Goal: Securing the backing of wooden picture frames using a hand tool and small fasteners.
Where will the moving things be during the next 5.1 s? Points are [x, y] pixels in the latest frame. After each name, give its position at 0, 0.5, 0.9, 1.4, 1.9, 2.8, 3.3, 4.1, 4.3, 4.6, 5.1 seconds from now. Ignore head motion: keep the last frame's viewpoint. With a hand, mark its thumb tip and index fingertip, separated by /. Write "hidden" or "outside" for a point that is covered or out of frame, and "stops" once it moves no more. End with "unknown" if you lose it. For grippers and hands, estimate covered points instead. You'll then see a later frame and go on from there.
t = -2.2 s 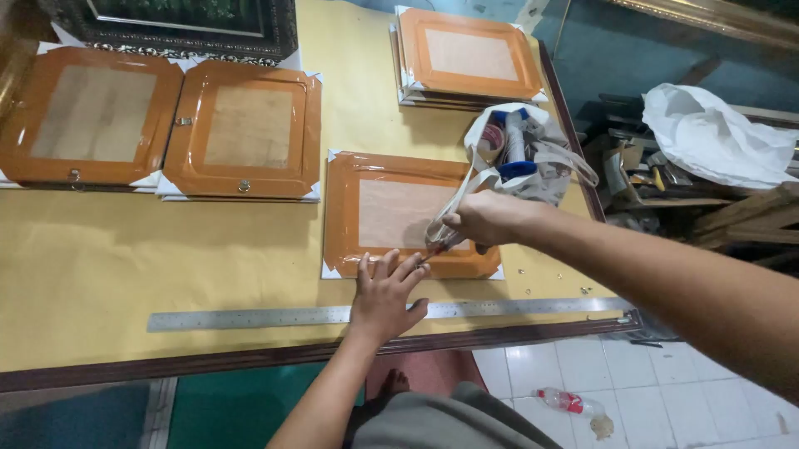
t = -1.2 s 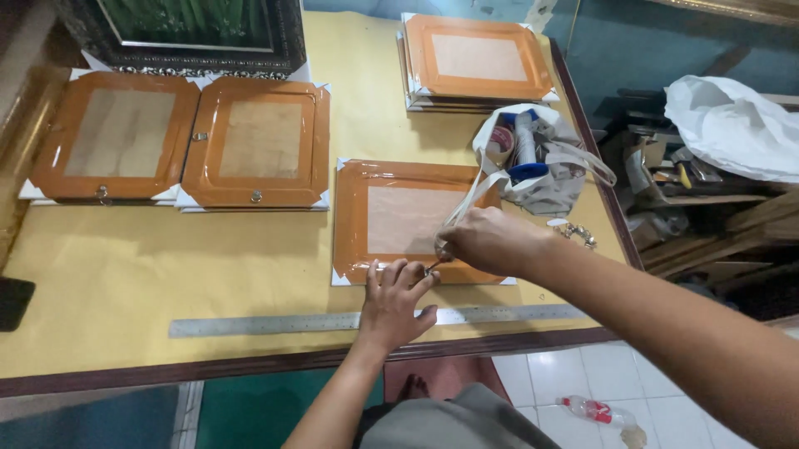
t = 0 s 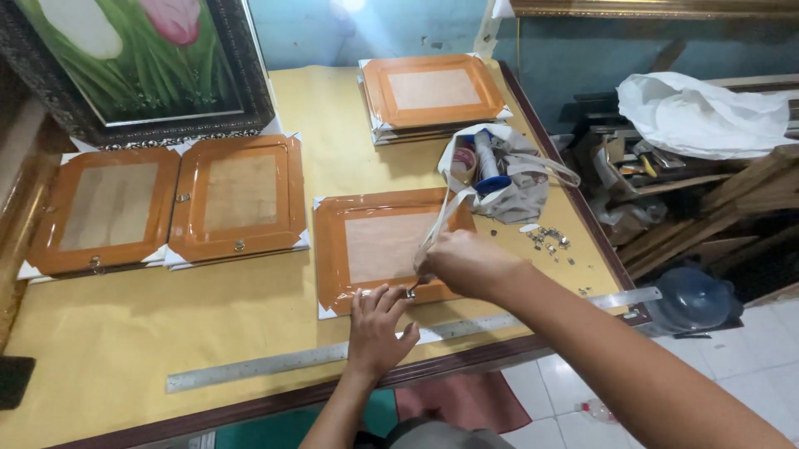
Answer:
screwdriver with red and dark handle: [428, 276] [422, 272] [426, 278] [417, 275] [422, 280] [420, 276] [412, 283] [425, 274] stops
right hand: [452, 266]/[423, 282] [414, 264]/[423, 252] [423, 268]/[437, 270] [420, 275]/[432, 269] [430, 275]/[437, 280] [423, 274]/[417, 258] [411, 286]/[416, 280] [448, 266]/[433, 276] [419, 277]/[429, 278] [437, 280]/[415, 263] [426, 279]/[433, 264]

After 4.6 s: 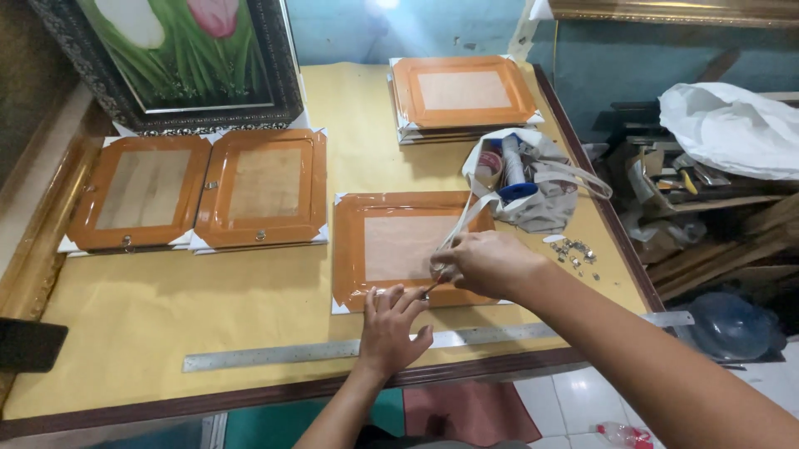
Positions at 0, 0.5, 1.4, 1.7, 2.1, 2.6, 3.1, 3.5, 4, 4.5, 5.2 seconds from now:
right hand: [453, 284]/[432, 264] [442, 281]/[450, 267] [428, 285]/[444, 284] [454, 280]/[440, 276] [439, 275]/[452, 275] [440, 272]/[451, 267] [454, 266]/[457, 265] [431, 280]/[434, 281] [438, 279]/[434, 288] [440, 273]/[444, 283] [432, 283]/[438, 287]

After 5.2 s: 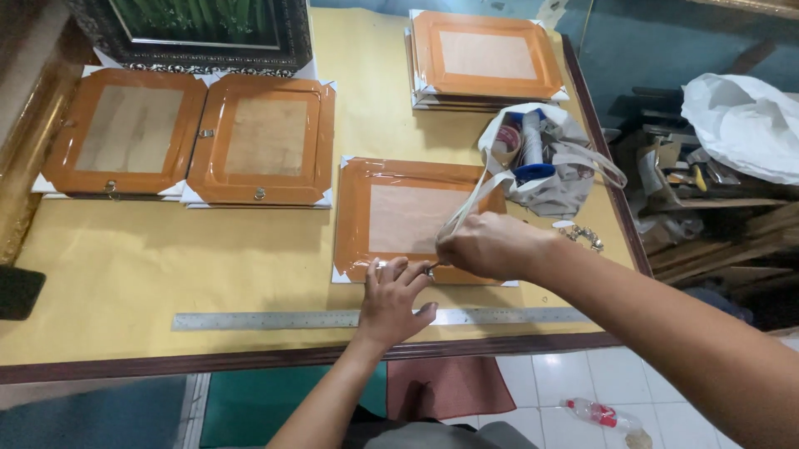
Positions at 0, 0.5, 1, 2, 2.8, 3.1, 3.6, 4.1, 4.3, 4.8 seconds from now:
right hand: [444, 260]/[448, 263] [441, 262]/[450, 264] [453, 257]/[450, 262] [463, 257]/[461, 265] [448, 250]/[448, 251] [448, 264]/[448, 276] [460, 255]/[435, 267] [469, 236]/[442, 258] [449, 248]/[461, 258] [442, 262]/[442, 266]

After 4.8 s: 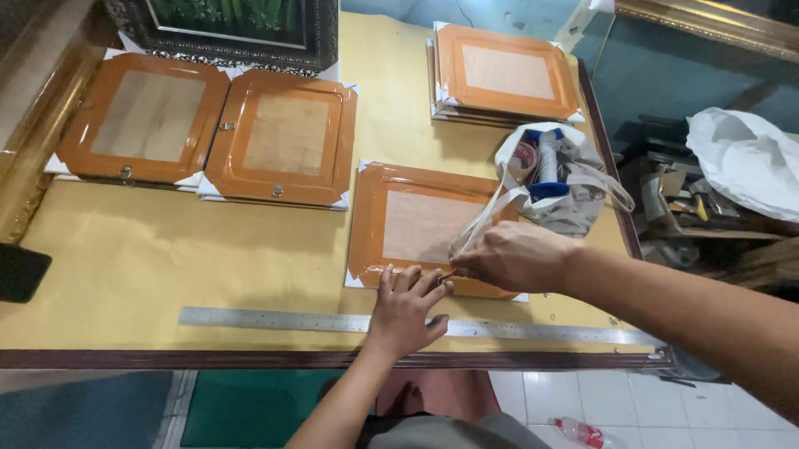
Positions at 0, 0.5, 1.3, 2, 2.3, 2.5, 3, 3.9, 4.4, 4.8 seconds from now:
screwdriver with red and dark handle: [458, 271] [458, 272] [461, 267] [467, 269] [456, 271] [448, 265] [458, 269] [470, 268] [476, 269] [467, 271]
right hand: [461, 272]/[459, 275] [475, 276]/[457, 282] [457, 258]/[469, 256] [467, 256]/[481, 260] [460, 267]/[449, 268] [437, 245]/[446, 251] [458, 270]/[469, 266] [493, 274]/[468, 260] [498, 275]/[473, 251] [458, 261]/[467, 274]

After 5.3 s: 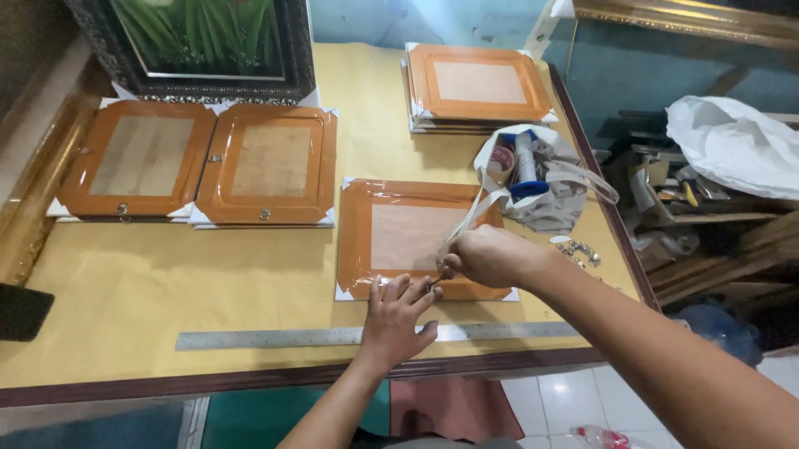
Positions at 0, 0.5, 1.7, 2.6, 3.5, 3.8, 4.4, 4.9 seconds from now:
right hand: [440, 263]/[448, 273] [443, 273]/[444, 273] [450, 253]/[475, 261] [443, 275]/[440, 276] [453, 267]/[444, 266] [451, 254]/[471, 265] [440, 248]/[463, 248] [442, 250]/[453, 257]

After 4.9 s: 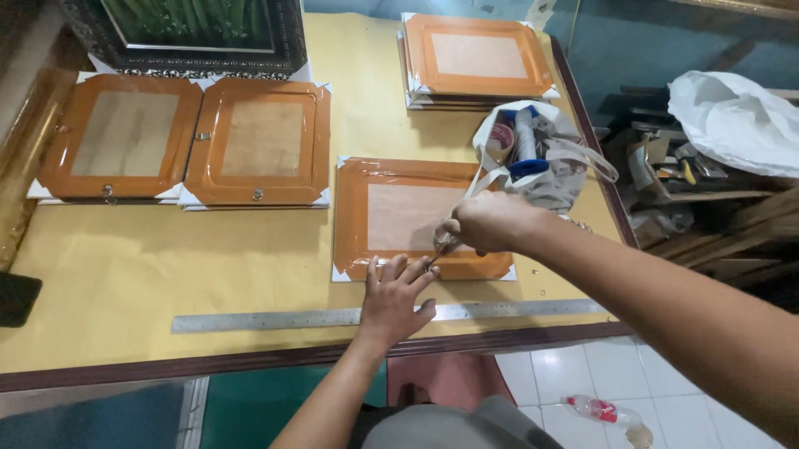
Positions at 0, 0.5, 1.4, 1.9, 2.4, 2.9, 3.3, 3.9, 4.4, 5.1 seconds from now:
screwdriver with red and dark handle: [447, 247] [446, 253] [472, 259] [509, 261] [553, 268] [553, 245] [553, 243] [556, 242] [564, 243] [564, 243]
left hand: [430, 303]/[435, 274] [431, 304]/[436, 275] [430, 303]/[436, 274] [428, 298]/[435, 263] [428, 298]/[434, 265] [428, 296]/[432, 267] [428, 294]/[431, 270] [438, 289]/[435, 265] [423, 288]/[424, 286] [443, 288]/[443, 292]
right hand: [443, 227]/[454, 235] [439, 236]/[451, 251] [485, 237]/[495, 271] [528, 276]/[513, 276] [568, 288]/[553, 289] [564, 265]/[569, 251] [565, 262]/[570, 246] [572, 262]/[574, 246] [538, 242]/[527, 230] [530, 243]/[514, 245]

